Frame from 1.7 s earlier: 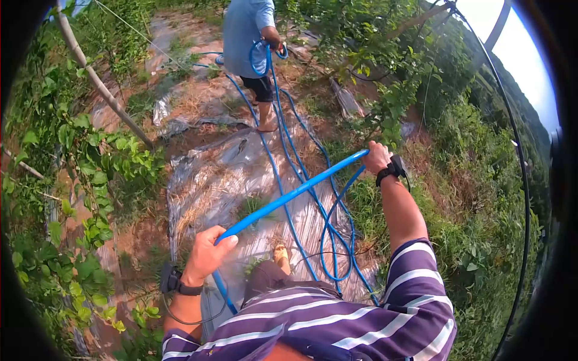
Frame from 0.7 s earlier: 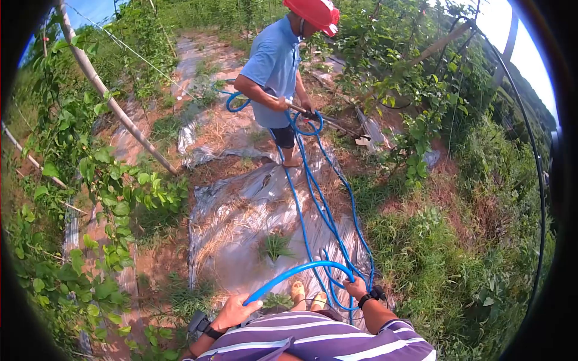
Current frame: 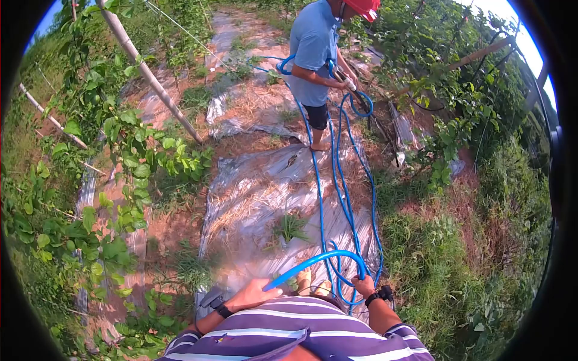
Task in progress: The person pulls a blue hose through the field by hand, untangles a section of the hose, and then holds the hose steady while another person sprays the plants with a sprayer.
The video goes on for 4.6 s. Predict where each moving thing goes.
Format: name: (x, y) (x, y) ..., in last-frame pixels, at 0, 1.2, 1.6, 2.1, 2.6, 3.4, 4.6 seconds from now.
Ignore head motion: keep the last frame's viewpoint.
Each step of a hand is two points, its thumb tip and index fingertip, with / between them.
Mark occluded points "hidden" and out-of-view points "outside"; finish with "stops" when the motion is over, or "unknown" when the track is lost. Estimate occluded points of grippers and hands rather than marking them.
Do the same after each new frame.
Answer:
long blue hose: (319, 258) (317, 257) (315, 257) (322, 259) (336, 267) (330, 272) (341, 283)
left hand: (280, 292)/(271, 295) (272, 290)/(263, 293) (269, 290)/(263, 293) (281, 292)/(275, 294) (290, 307)/(282, 308) (299, 298)/(293, 298) (311, 306)/(302, 305)
right hand: (353, 280)/(355, 280) (349, 283)/(351, 282) (350, 284)/(352, 284) (354, 286)/(356, 286) (365, 284)/(367, 283) (359, 277)/(362, 278) (366, 291)/(367, 291)

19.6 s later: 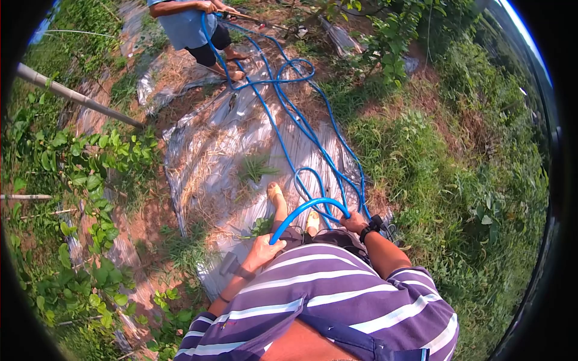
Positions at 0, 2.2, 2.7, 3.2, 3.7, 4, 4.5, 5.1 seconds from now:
long blue hose: (307, 205) (277, 190) (280, 192) (282, 192) (279, 195) stops
left hand: (285, 242)/(278, 247) (246, 226)/(243, 229) (252, 227)/(248, 229) (253, 230)/(250, 232) (251, 229)/(248, 230) (250, 229)/(246, 232) stops
right hand: (340, 220)/(343, 220) (317, 196)/(320, 194) (321, 197)/(323, 197) (323, 199)/(324, 197) (323, 201)/(324, 199) (321, 198)/(323, 197) (322, 200)/(326, 200) (317, 198)/(321, 197)

